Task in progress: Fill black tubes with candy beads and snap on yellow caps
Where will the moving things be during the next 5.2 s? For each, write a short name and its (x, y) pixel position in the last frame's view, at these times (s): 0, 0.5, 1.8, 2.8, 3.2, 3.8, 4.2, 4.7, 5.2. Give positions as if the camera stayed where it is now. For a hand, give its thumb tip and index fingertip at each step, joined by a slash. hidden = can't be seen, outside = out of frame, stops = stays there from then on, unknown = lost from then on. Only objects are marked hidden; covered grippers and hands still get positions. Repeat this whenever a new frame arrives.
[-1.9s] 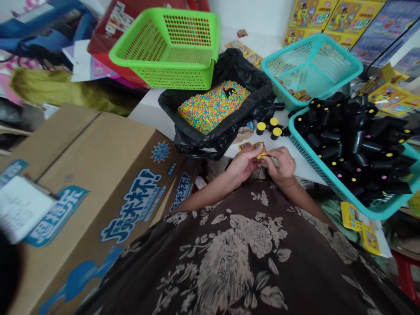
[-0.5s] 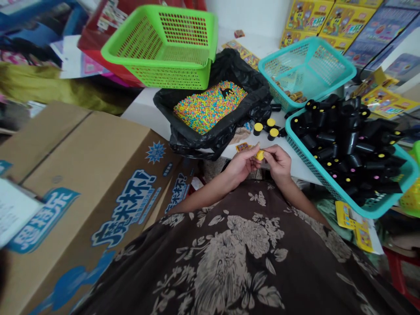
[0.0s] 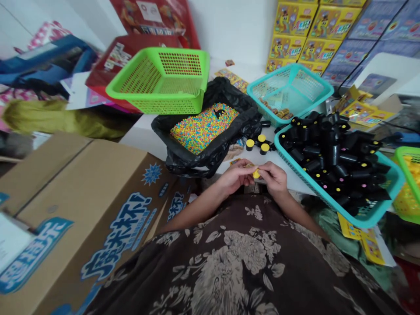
black tube with yellow cap and printed label: (256, 174) (262, 132) hidden hidden hidden hidden hidden hidden hidden
black tube with yellow cap: (264, 149) (264, 149) (264, 149) (264, 149) (264, 149) (264, 149) (264, 149) (266, 148) (251, 170)
left hand: (261, 167)/(253, 169) (267, 141)/(260, 130) unknown
right hand: (259, 170)/(256, 171) (266, 174)/(263, 175) (268, 175)/(267, 179) (262, 170)/(265, 174) (253, 165)/(257, 169) (250, 158)/(256, 162) (251, 160)/(256, 165) (258, 151)/(261, 145) (246, 168)/(250, 160)

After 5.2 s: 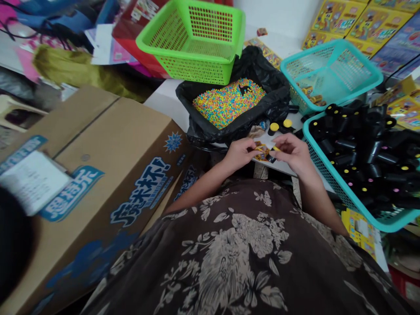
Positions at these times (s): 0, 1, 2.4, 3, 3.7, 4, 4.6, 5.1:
black tube with yellow cap: (273, 154) (281, 156) (277, 153) (278, 152) (272, 155) stops
yellow printed label: (260, 150) (265, 152) (268, 162) (271, 161) stops
left hand: (262, 152)/(253, 153) (272, 161)/(259, 159) (276, 160)/(270, 156) (279, 154)/(269, 157) (278, 155)/(270, 154) (278, 155)/(270, 153) (279, 160)/(268, 154) (275, 154)/(269, 150)
right hand: (269, 151)/(273, 144) (278, 154)/(281, 148) (270, 151)/(276, 149) (272, 151)/(277, 148) (273, 148)/(272, 148) (275, 147)/(278, 146) (271, 151)/(271, 149) (280, 148)/(275, 143)

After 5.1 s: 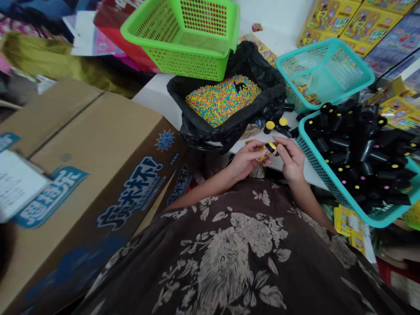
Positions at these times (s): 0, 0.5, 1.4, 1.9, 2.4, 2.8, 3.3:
yellow printed label: (265, 157) (265, 156) (270, 146) (270, 142) (269, 142) stops
left hand: (271, 153)/(265, 148) (272, 150)/(266, 148) (270, 141)/(267, 144) (269, 138)/(269, 144) (268, 136)/(268, 143) (270, 136)/(269, 145) (270, 139)/(267, 146)
right hand: (276, 147)/(271, 141) (271, 150)/(269, 144) (266, 156)/(273, 142) stops

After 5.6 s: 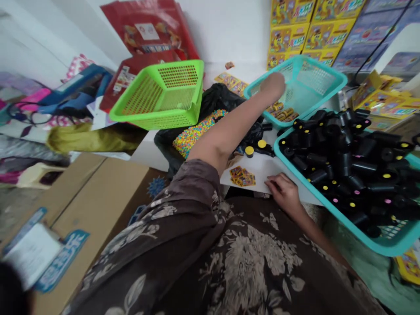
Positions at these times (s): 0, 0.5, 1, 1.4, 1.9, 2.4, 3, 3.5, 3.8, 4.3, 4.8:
black tube with yellow cap: (249, 152) (249, 152) (249, 152) (249, 152) (249, 152) (253, 151) (252, 174) (251, 184) (254, 178) (248, 181) (248, 178)
yellow printed label: hidden hidden hidden (243, 168) (244, 171) (233, 172) (240, 175) (241, 178) (243, 182) (242, 187) (246, 191)
left hand: (282, 88)/(283, 90) (235, 164)/(237, 163) (236, 166)/(239, 166) (238, 172)/(238, 177) (247, 177)/(242, 164) (239, 174)/(232, 179) (242, 175)/(236, 179) (244, 180)/(240, 184) (248, 189)/(238, 189) (249, 194)/(245, 190) (249, 191)/(243, 185)
right hand: (267, 182)/(266, 183) (263, 177)/(266, 177) (255, 167)/(258, 168) (247, 165)/(250, 167) (242, 170)/(249, 165) (248, 153)/(253, 147) (245, 171)/(246, 159) (246, 180)/(248, 179) (251, 175)/(251, 169) (242, 177)/(247, 173) (240, 178)/(246, 173)

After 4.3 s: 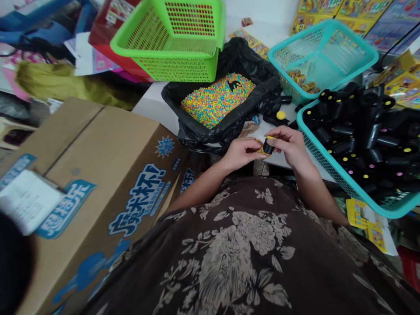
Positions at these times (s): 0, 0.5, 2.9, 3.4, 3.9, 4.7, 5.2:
black tube with yellow cap: (269, 145) (269, 142) hidden hidden (259, 145) (261, 139) (260, 136)
yellow printed label: (261, 151) (265, 156) hidden hidden hidden (262, 133) (260, 132)

